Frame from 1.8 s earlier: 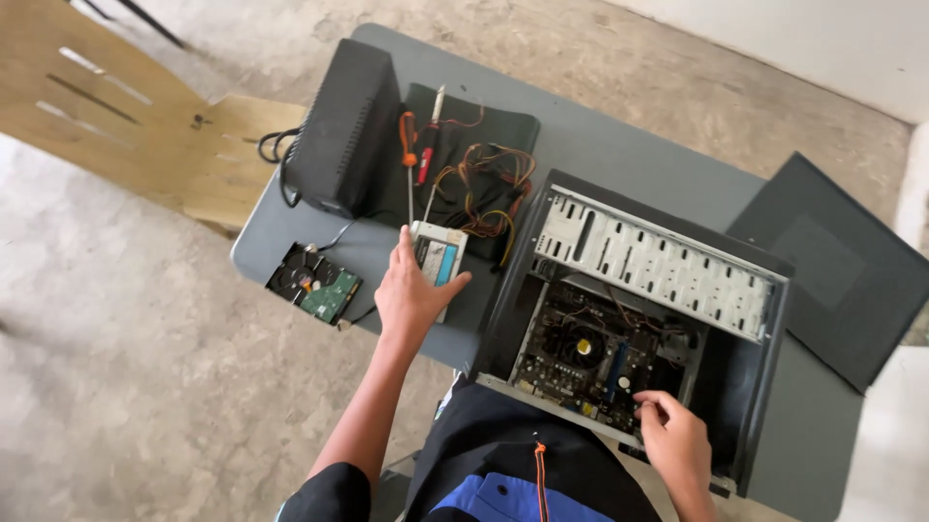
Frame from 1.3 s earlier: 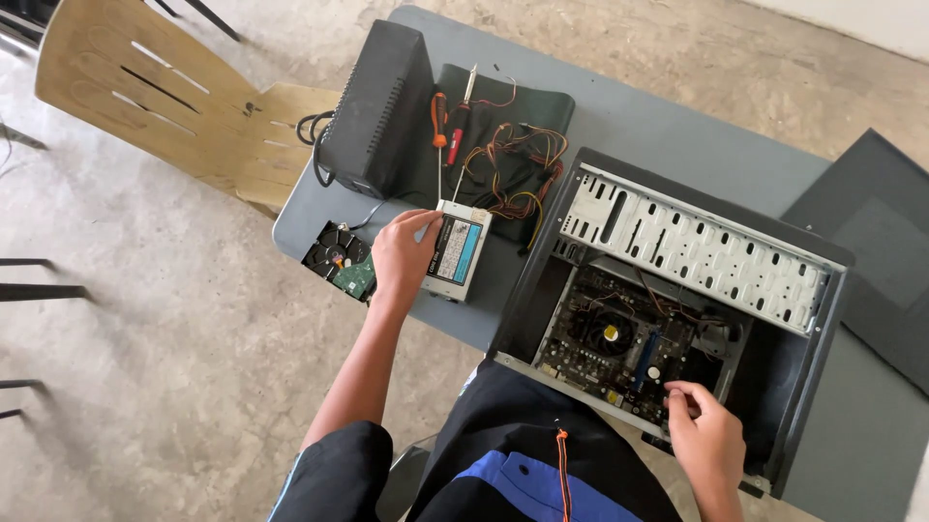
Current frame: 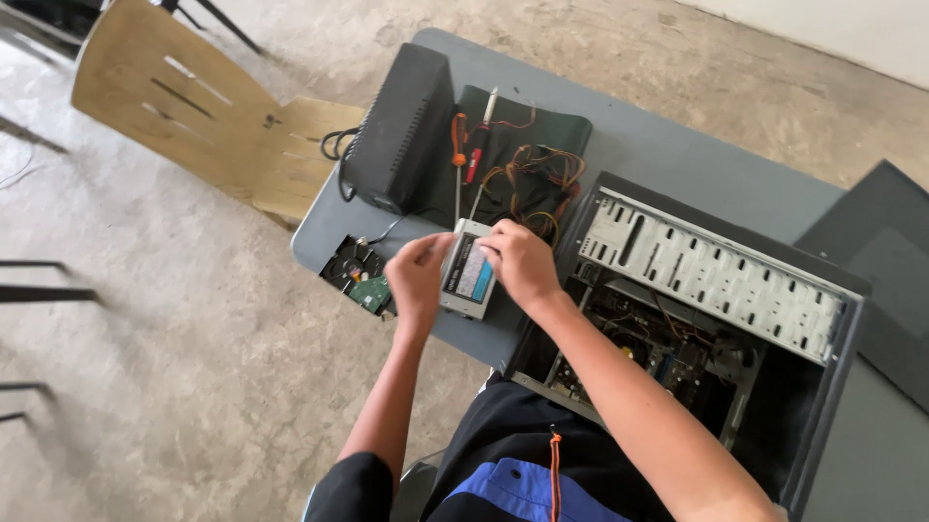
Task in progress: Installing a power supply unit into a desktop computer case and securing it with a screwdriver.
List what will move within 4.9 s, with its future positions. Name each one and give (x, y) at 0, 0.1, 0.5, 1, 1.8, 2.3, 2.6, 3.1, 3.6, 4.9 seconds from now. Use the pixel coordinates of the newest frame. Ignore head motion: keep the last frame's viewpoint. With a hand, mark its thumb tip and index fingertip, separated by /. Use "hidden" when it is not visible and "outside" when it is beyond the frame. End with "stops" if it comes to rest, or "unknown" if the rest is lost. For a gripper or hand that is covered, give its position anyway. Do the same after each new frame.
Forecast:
grey power supply unit with blue label: (469, 270) (469, 270) (469, 270) (469, 270) (452, 277) (485, 251) (673, 215) (809, 343) (651, 358) (577, 336)
small silver screws: hidden hidden hidden (434, 268) hidden hidden hidden hidden hidden (472, 295)
left hand: (452, 240)/(445, 237) (416, 235)/(426, 243) (494, 264)/(491, 239) (430, 265)/(428, 238) (401, 317)/(404, 332) (452, 295)/(450, 306) (483, 287)/(475, 278) (483, 290)/(478, 280) (480, 293)/(480, 282) (545, 306)/(541, 282)
right hand: (481, 248)/(479, 245) (479, 251)/(477, 248) (499, 277)/(500, 276) (572, 327)/(570, 316) (459, 328)/(436, 247) (501, 314)/(488, 209) (661, 343)/(721, 172) (800, 474)/(854, 314) (649, 445)/(674, 341) (556, 384)/(553, 312)

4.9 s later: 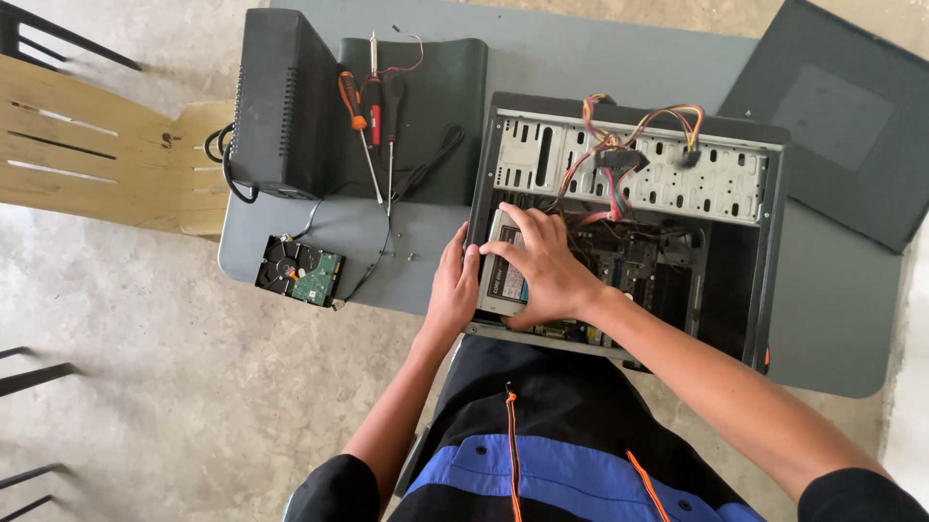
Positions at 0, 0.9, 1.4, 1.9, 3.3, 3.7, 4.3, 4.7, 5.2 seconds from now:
grey power supply unit with blue label: (511, 267) (498, 281) (499, 282) (496, 283) (504, 296) stops
long screwdriver with orange and black handle: (766, 357) (766, 357) (766, 357) (766, 357) (766, 357) (751, 302) outside (562, 517) (553, 504)
left hand: (471, 246)/(466, 222) (487, 248)/(468, 223) (486, 246)/(467, 222) (479, 247)/(463, 225) (541, 383)/(542, 384) (489, 428)/(487, 438) (531, 435)/(528, 438) (511, 433)/(508, 439) (502, 422)/(501, 425)
right hand: (508, 319)/(483, 249) (485, 276)/(505, 240) (489, 271)/(507, 240) (489, 269)/(504, 239) (779, 384)/(783, 386) (747, 316)/(760, 310) outside/(582, 507) outside/(563, 498) outside/(557, 487)

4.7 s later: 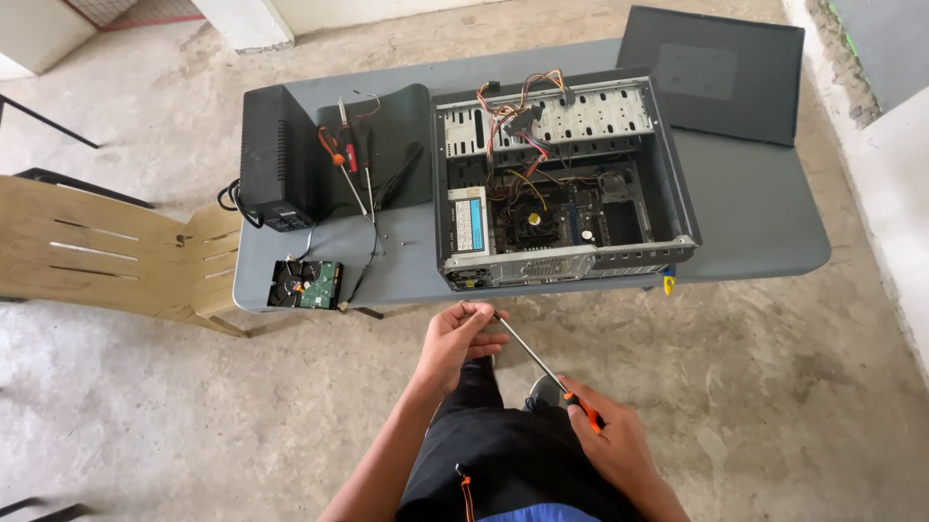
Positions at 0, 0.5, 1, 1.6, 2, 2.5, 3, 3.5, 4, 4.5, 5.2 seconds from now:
long screwdriver with orange and black handle: (559, 384) (550, 380) (539, 389) (532, 358) (531, 355) (527, 355) (531, 355) (529, 359) (531, 360) stops
left hand: (489, 307)/(490, 317) (481, 304)/(483, 313) (478, 292)/(482, 302) (500, 278)/(509, 288) (468, 228)/(453, 208) (495, 221)/(465, 189) (506, 213)/(448, 199) (512, 209)/(476, 185) (496, 242)/(470, 215) (482, 235)/(461, 202) (503, 241)/(462, 181)
right hand: (575, 408)/(559, 377) (567, 404)/(552, 372) (550, 397)/(518, 383) (539, 376)/(525, 359) (538, 372)/(524, 357) (535, 374)/(526, 353) (541, 378)/(527, 361) (538, 380)/(527, 366) (542, 382)/(530, 366) stops

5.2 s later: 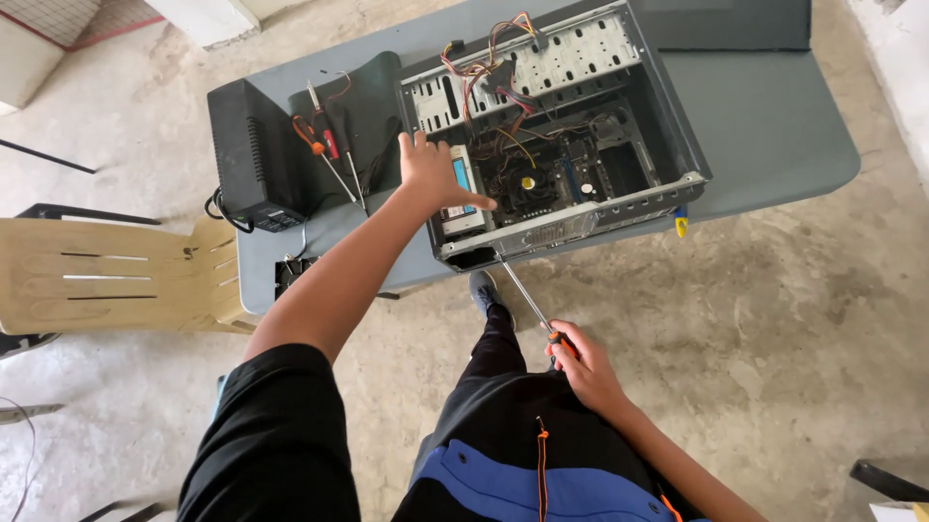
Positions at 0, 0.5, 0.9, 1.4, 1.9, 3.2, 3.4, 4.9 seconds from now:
left hand: (494, 206)/(443, 148) (480, 175)/(455, 170) (475, 177)/(454, 176) (476, 179)/(460, 173) (476, 178)/(464, 172) (487, 188)/(462, 179) (491, 199)/(480, 181) (486, 194)/(476, 178)

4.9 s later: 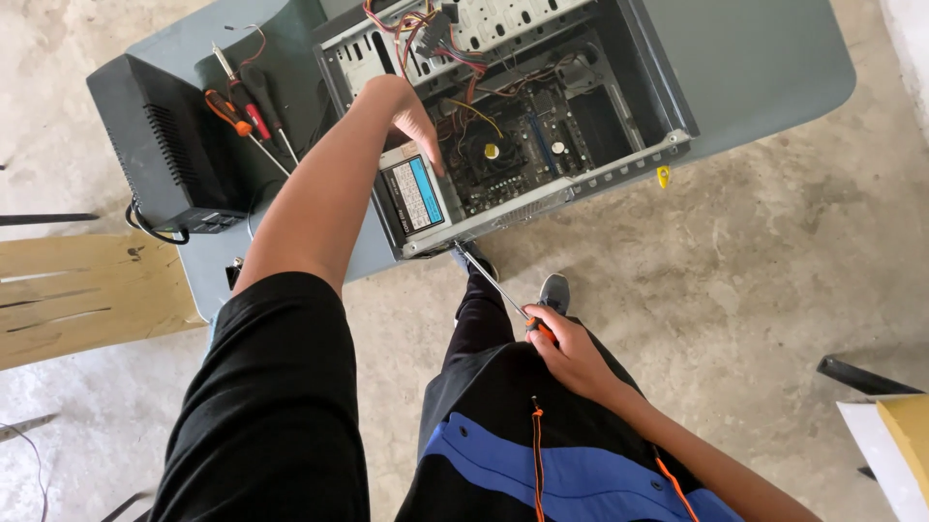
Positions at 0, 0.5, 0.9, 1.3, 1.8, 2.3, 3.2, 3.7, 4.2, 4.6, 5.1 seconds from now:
long screwdriver with orange and black handle: (520, 310) (519, 308) (519, 309) (518, 310) (521, 315) (518, 326) (518, 340) (516, 341) (507, 340) (507, 336) (511, 333)
left hand: (445, 175)/(432, 149) (445, 172)/(432, 142) (446, 169)/(428, 136) (436, 171)/(430, 146) (438, 167)/(414, 141) (438, 167)/(399, 143) (456, 178)/(398, 147) (449, 166)/(405, 142) (467, 162)/(399, 137) (450, 178)/(428, 150) (447, 174)/(430, 153)
right hand: (535, 331)/(522, 312) (533, 330)/(521, 314) (534, 335)/(523, 311) (535, 340)/(523, 308) (534, 338)/(523, 309) (519, 346)/(528, 333) (512, 341)/(508, 341) (507, 347)/(507, 355) (498, 351)/(507, 356) (500, 347)/(508, 351) (504, 343)/(510, 348)

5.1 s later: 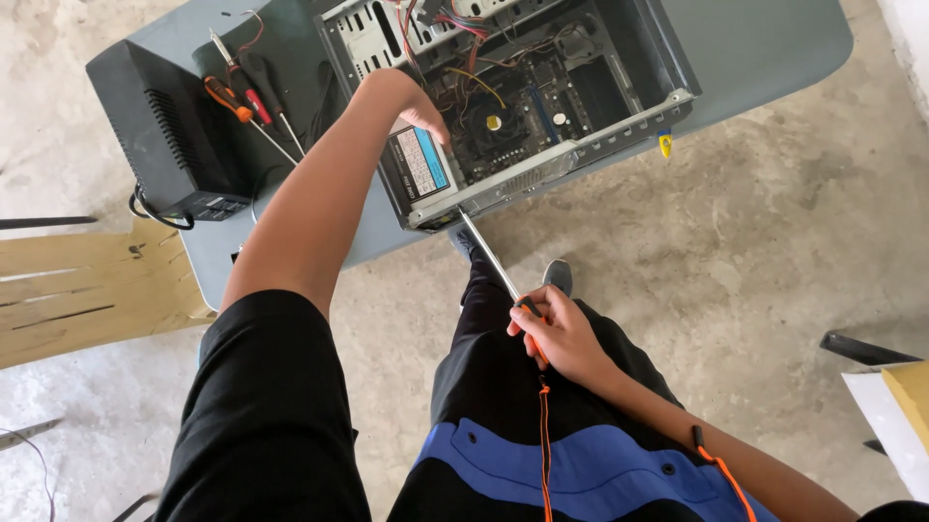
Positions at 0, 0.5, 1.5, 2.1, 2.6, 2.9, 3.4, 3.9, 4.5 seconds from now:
grey power supply unit with blue label: (420, 161) (420, 159) (426, 158) (427, 158) (428, 160) (428, 161) (426, 160) (429, 171) (437, 186)
left hand: (450, 144)/(432, 127) (454, 145)/(436, 120) (439, 127)/(407, 122) (439, 126)/(410, 130) (442, 128)/(414, 128) (438, 129)/(410, 130) (437, 125)/(411, 133) (452, 135)/(418, 110) (451, 169)/(438, 136)
right hand: (513, 309)/(519, 314) (518, 304)/(510, 320) (524, 289)/(510, 322) (500, 304)/(520, 322) stops

